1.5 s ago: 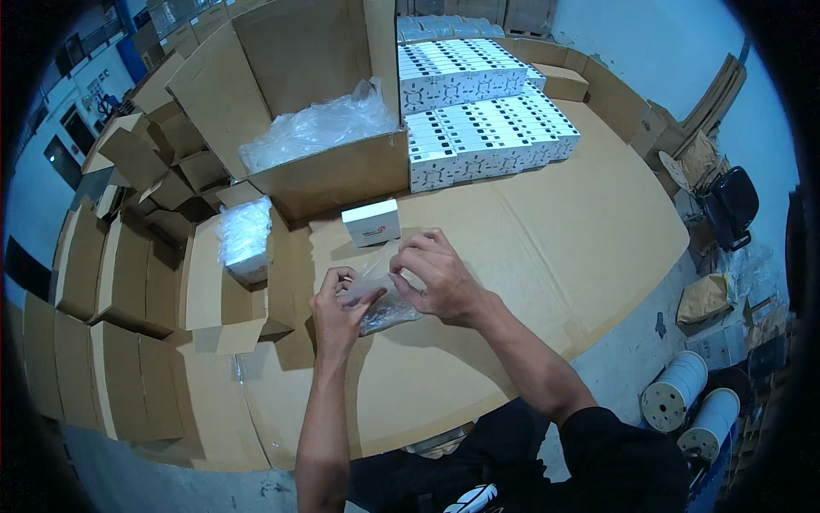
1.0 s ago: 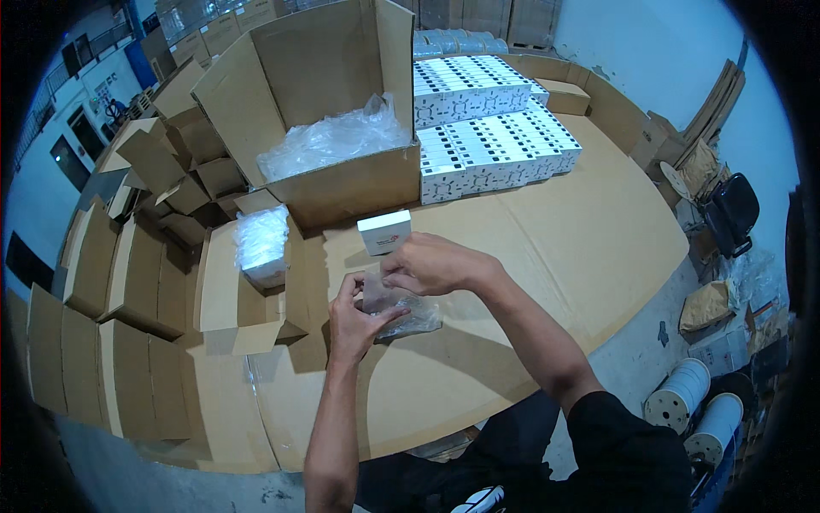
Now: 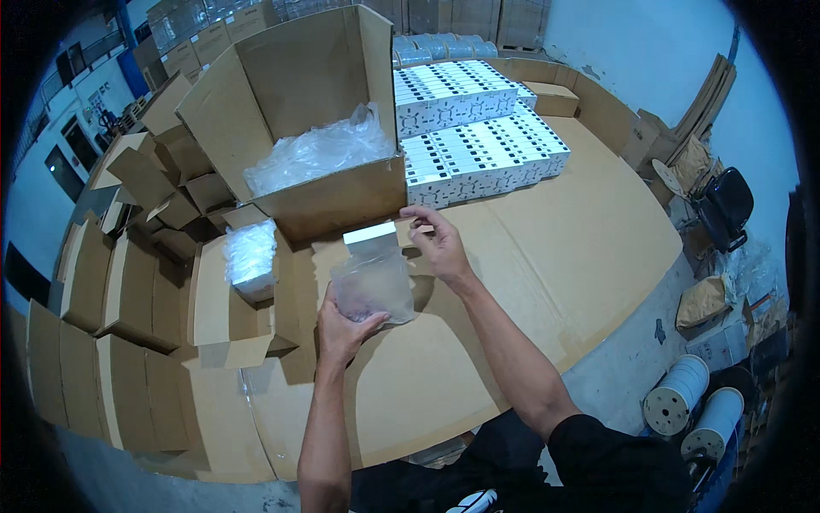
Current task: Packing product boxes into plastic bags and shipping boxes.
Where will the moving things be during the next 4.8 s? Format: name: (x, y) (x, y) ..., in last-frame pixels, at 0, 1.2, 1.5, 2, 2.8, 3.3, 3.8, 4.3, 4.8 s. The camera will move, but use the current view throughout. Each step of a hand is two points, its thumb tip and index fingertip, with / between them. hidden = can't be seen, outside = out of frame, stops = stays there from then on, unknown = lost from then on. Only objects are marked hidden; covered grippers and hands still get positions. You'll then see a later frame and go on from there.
small white product box with red logo: (372, 241) (374, 228) (375, 237) (377, 243) (370, 260) (371, 280) (367, 274) (368, 285) (365, 276)
clear plastic bag: (374, 287) (374, 293) (372, 294) (375, 296) (374, 290) (378, 294) (368, 278) (369, 282) (363, 269)
left hand: (389, 314)/(358, 279) (389, 315)/(357, 279) (390, 316)/(357, 280) (389, 315)/(358, 285) (389, 315)/(358, 289) (364, 286)/(356, 284) (349, 270)/(344, 261) (329, 266)/(344, 260) (348, 272)/(343, 255)
right hand: (415, 229)/(407, 212) (406, 231)/(414, 220) (407, 234)/(415, 221) (410, 235)/(415, 223) (395, 244)/(401, 230) (383, 250)/(384, 238) (382, 248)/(374, 249) (388, 243)/(370, 245) (375, 269)/(370, 243)

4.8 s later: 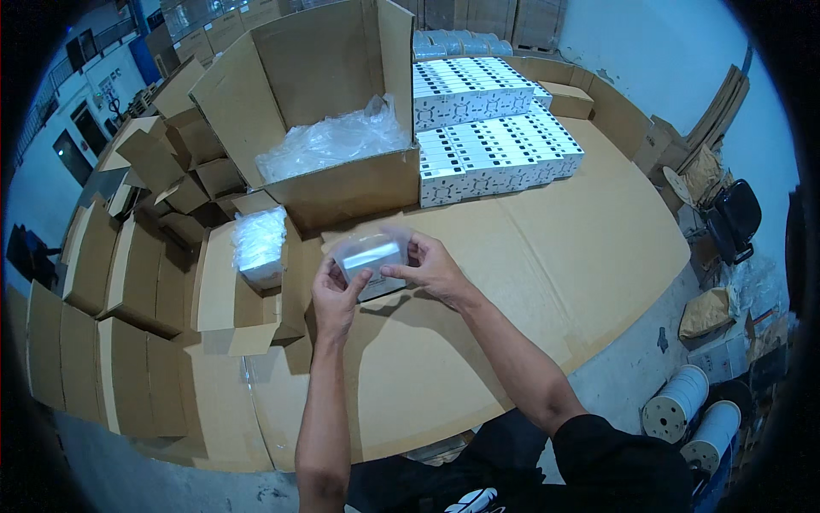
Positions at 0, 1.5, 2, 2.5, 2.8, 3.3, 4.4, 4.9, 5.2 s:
small white product box with red logo: (374, 268) (378, 275) (376, 276) (375, 270) (298, 229) (258, 264) (263, 275) stops
clear plastic bag: (373, 262) (378, 271) (376, 277) (375, 271) (299, 230) (259, 265) (264, 274) stops
left hand: (357, 264)/(353, 247) (356, 266)/(338, 249) (369, 276)/(362, 258) (373, 296)/(353, 271) (375, 387)/(356, 356) (369, 414)/(357, 393) (378, 393)/(368, 361) (466, 320)/(462, 286) (468, 322)/(466, 290)
right hand: (384, 262)/(380, 235) (393, 275)/(384, 256) (396, 273)/(391, 254) (395, 260)/(389, 248) (339, 227)/(335, 208) (289, 251)/(284, 235) (293, 273)/(281, 247) (522, 178)/(519, 172) (555, 112)/(550, 106)

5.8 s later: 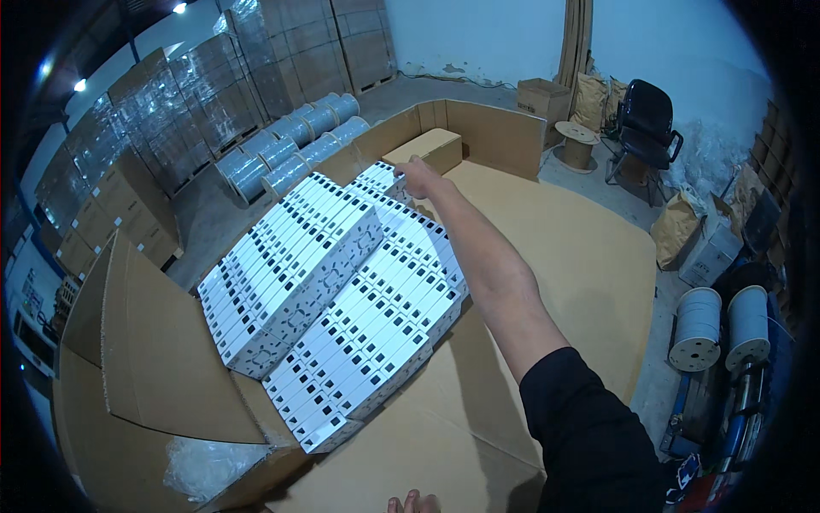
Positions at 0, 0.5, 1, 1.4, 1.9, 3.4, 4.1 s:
small white product box with red logo: (398, 177) (398, 179) (408, 177) (426, 209) (351, 498) outside outside
left hand: outside/(430, 497) outside/(428, 495) outside/(433, 494) (444, 508)/(427, 492) outside/(343, 509) outside (190, 374)/(181, 374)
right hand: (411, 187)/(395, 171) (412, 193)/(396, 173) (418, 180)/(407, 171) (442, 208)/(434, 190) (370, 487)/(352, 480) (377, 480)/(360, 474) (375, 486)/(364, 485)

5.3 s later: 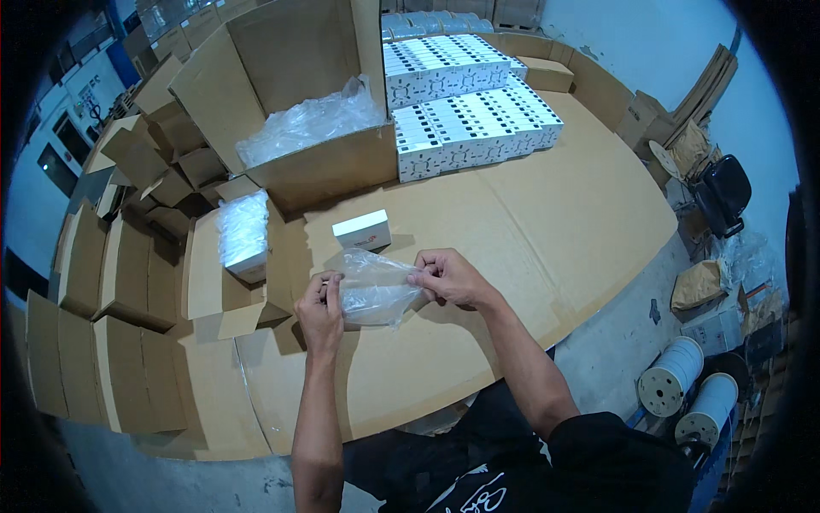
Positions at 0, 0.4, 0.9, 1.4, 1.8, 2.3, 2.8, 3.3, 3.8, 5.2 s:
clear plastic bag: (375, 289) (392, 307) (376, 285) (384, 293) (388, 278) (383, 283) (384, 286) (380, 301) (371, 302) (373, 274)
left hand: (335, 276)/(339, 278) (353, 278)/(354, 283) (347, 275)/(355, 282) (340, 276)/(353, 289) (343, 286)/(345, 284) (352, 287)/(356, 287) (360, 278)/(359, 278) (367, 279)/(361, 273) (372, 285)/(361, 276) (384, 299)/(357, 271)
right hand: (410, 278)/(416, 280) (395, 285)/(396, 278) (395, 261)/(401, 274) (399, 258)/(396, 270) (416, 244)/(415, 258) (410, 246)/(414, 260) (405, 236)/(402, 228) (364, 273)/(357, 258) (365, 283)/(361, 273) (392, 238)/(371, 219)

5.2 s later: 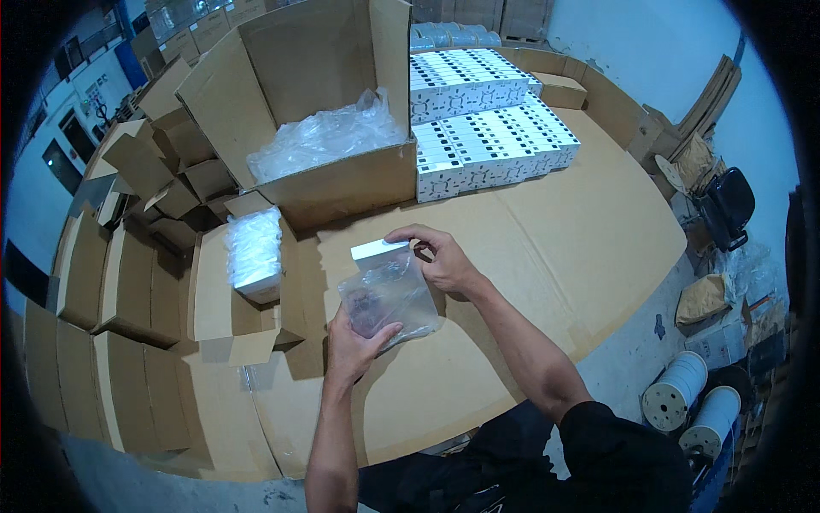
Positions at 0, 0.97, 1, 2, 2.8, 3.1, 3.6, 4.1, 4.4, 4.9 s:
small white product box with red logo: (381, 255) (381, 255) (381, 255) (379, 254) (375, 234) (380, 251) (378, 280) (375, 286) (380, 287) (372, 276)
clear plastic bag: (389, 300) (380, 315) (380, 315) (378, 299) (376, 302) (382, 301) (382, 303) (375, 287) (380, 288) (371, 272)
left hand: (400, 326)/(373, 296) (395, 324)/(374, 298) (396, 325)/(376, 300) (390, 324)/(369, 296) (391, 328)/(371, 298) (392, 327)/(370, 297) (378, 302)/(369, 288) (359, 277)/(357, 274) (340, 272)/(355, 266) (332, 270)/(343, 252)
right hand: (409, 263)/(388, 243) (386, 296)/(371, 286) (386, 297)/(371, 291) (403, 253)/(390, 238) (410, 230)/(416, 220) (407, 235)/(414, 225) (389, 256)/(392, 245) (388, 254)/(379, 253) (394, 246)/(379, 247) (396, 241)/(377, 242)

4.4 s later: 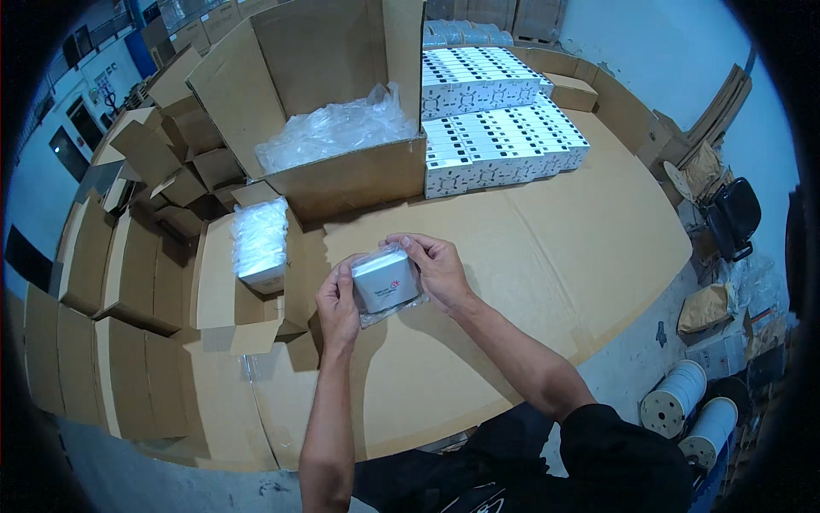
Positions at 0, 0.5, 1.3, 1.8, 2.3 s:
clear plastic bag: (386, 282) (377, 265) (379, 269) stops
left hand: (346, 264)/(362, 259) (338, 261)/(350, 244) (354, 267)/(354, 271) (352, 263)/(342, 277) (365, 275)/(360, 258)
right hand: (402, 240)/(387, 241) (404, 235)/(385, 236) (396, 256)/(404, 263) (405, 254)/(399, 237) (398, 269)/(389, 253)

